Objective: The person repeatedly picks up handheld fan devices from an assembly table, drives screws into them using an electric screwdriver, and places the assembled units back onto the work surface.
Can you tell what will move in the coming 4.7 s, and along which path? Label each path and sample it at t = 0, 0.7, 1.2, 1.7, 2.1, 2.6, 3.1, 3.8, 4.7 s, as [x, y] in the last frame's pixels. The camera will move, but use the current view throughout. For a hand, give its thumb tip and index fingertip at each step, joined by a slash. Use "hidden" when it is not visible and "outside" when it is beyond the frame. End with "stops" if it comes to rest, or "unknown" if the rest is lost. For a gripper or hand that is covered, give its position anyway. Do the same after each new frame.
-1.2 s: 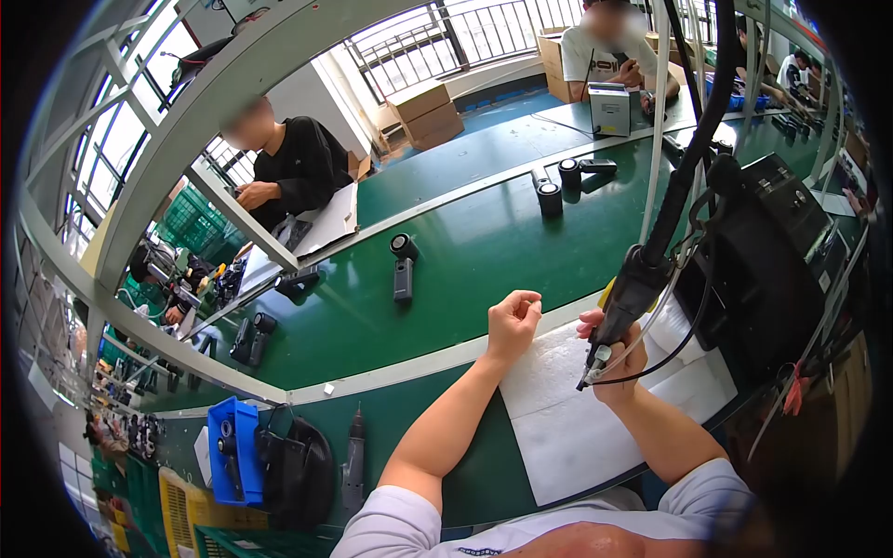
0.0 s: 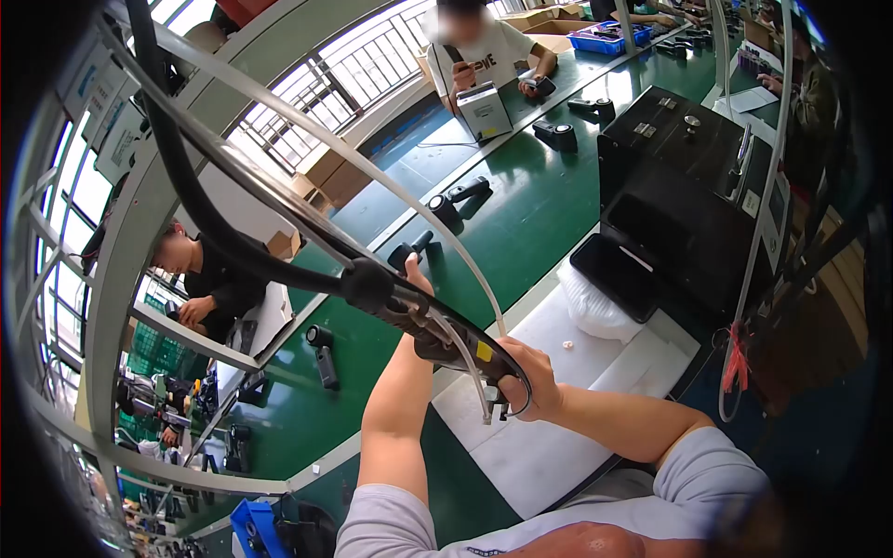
black handheld fan: [412, 252] [419, 444] [427, 438] [429, 435] [432, 434] [424, 435] [425, 435] [422, 416] [432, 415]
black auto-feed electric screwdriver with yellow lever: [467, 352] [516, 393] [471, 442] [452, 441] [445, 444] [471, 429] [446, 437] [506, 432] [451, 442]
left hand: [411, 255]/[411, 265] [480, 419]/[476, 399] [487, 420]/[481, 403] [485, 420]/[482, 412] [486, 418]/[481, 401] [479, 418]/[476, 402] [475, 416]/[476, 408] [443, 392]/[461, 388] [465, 415]/[472, 388]
right hand: [500, 376]/[487, 344] [486, 420]/[475, 382] [495, 473]/[463, 428] [465, 466]/[443, 426] [457, 467]/[446, 427] [496, 456]/[463, 410] [456, 460]/[454, 425] [543, 444]/[504, 402] [459, 451]/[451, 425]

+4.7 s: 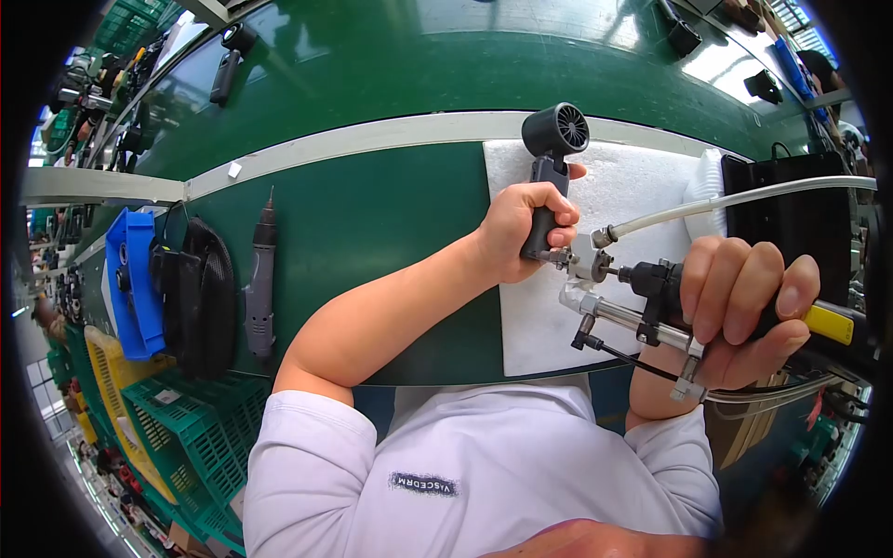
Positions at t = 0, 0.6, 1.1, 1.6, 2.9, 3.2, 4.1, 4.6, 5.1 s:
black handheld fan: [550, 176] [548, 171] [545, 171] [548, 169] [441, 18] stops
black handheld fan: [678, 29] [678, 29] [678, 29] [678, 29] [658, 12] [653, 11] [607, 239] [556, 220] [554, 218]
black auto-feed electric screwdriver with yellow lever: [712, 296] [738, 335] [715, 302] [743, 326] [722, 109] [718, 105] [797, 318] [755, 315] [730, 306]
left hand: [562, 204]/[580, 175] [558, 193]/[581, 169] [555, 192]/[578, 166] [560, 196]/[583, 166] [646, 34]/[607, 1] [637, 29]/[605, 9] [580, 238]/[576, 205] [567, 242]/[573, 204] [568, 233]/[573, 206]
right hand: [802, 365]/[790, 300] [831, 414]/[837, 349] [807, 370]/[797, 305] [807, 382]/[795, 313] [719, 180]/[750, 142] [717, 179]/[743, 142] [812, 306]/[815, 271] [824, 403]/[844, 318] [796, 383]/[794, 317]

